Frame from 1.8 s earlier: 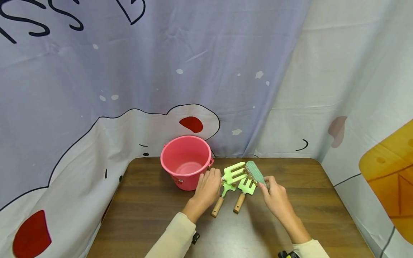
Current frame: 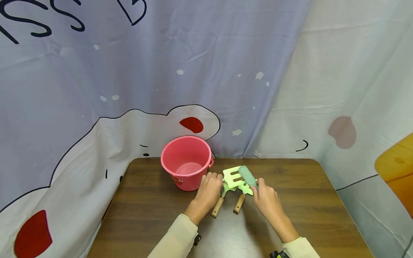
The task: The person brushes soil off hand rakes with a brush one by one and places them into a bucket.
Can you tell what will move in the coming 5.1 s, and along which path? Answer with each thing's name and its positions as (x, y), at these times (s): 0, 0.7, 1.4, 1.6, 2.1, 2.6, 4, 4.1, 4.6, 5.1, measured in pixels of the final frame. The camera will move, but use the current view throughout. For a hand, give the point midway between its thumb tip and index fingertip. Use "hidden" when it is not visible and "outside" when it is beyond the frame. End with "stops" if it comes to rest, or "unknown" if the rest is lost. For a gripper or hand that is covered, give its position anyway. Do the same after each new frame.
mint green brush: (248, 177) (255, 175) (238, 179) (238, 179) (245, 176) (253, 173) (251, 175) (254, 175) (251, 179) (238, 184)
right hand: (253, 185) (259, 182) (243, 186) (243, 186) (250, 183) (258, 180) (256, 182) (258, 182) (256, 186) (243, 190)

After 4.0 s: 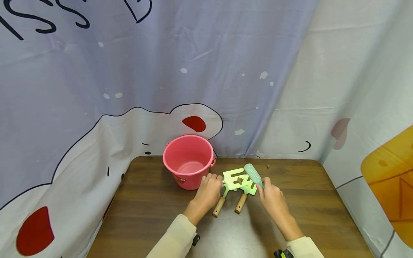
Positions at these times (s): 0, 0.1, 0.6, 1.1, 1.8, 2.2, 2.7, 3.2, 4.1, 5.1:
mint green brush: (254, 175) (257, 175) (253, 179) (240, 184) (251, 177) (256, 176) (260, 178) (264, 179) (272, 185) (272, 185)
green three-prong hand fork with wooden handle: (226, 181) (226, 181) (224, 180) (228, 181) (226, 180) (225, 180) (220, 172) (204, 162) (185, 160) (192, 164)
left hand: (221, 183) (220, 183) (218, 183) (222, 182) (220, 183) (218, 182) (213, 176) (198, 168) (181, 163) (189, 165)
right hand: (258, 182) (261, 182) (258, 187) (245, 191) (256, 184) (260, 182) (264, 184) (269, 185) (277, 192) (276, 193)

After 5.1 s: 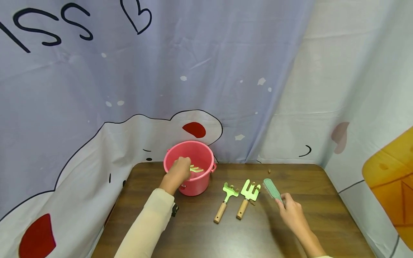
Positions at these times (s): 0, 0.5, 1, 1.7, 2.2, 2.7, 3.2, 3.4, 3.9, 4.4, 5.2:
green three-prong hand fork with wooden handle: (192, 169) (192, 175) (190, 178) hidden hidden hidden (185, 177) stops
left hand: (189, 171) (188, 172) (190, 170) (188, 172) (193, 167) (203, 171) (216, 188) (218, 194) (221, 204) (224, 206) (218, 204)

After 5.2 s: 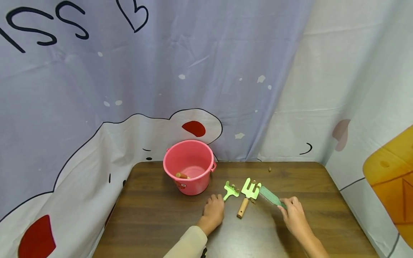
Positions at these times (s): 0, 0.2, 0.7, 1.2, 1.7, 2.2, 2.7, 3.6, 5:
mint green brush: (271, 196) (271, 197) (272, 197) (270, 196) (269, 192) (260, 187) (252, 180) (240, 182) (242, 180)
small green hand rake with wooden handle: (225, 199) (223, 197) (221, 195) (220, 191) (221, 188) (222, 184) (224, 180) stops
left hand: (219, 203) (217, 201) (214, 197) (216, 193) (218, 188) (217, 184) (216, 181) stops
right hand: (277, 202) (277, 203) (278, 203) (276, 201) (275, 198) (267, 193) (258, 186) (248, 189) (253, 189)

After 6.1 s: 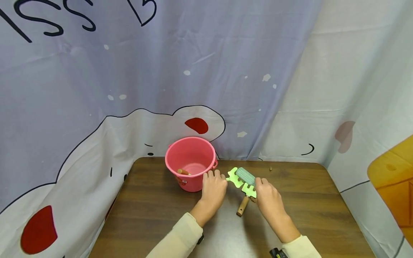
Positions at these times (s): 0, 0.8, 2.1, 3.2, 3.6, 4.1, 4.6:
mint green brush: (247, 177) (251, 176) (242, 180) (249, 177) (240, 183) (243, 181) (249, 177)

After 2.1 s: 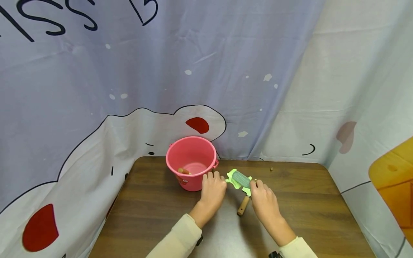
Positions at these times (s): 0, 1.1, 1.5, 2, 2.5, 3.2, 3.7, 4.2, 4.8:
mint green brush: (243, 180) (249, 177) (241, 182) (244, 181) (249, 177) (244, 179) (244, 181) (247, 178) (259, 175)
right hand: (254, 186) (258, 184) (249, 189) (252, 187) (257, 184) (253, 185) (252, 186) (255, 185) (266, 180)

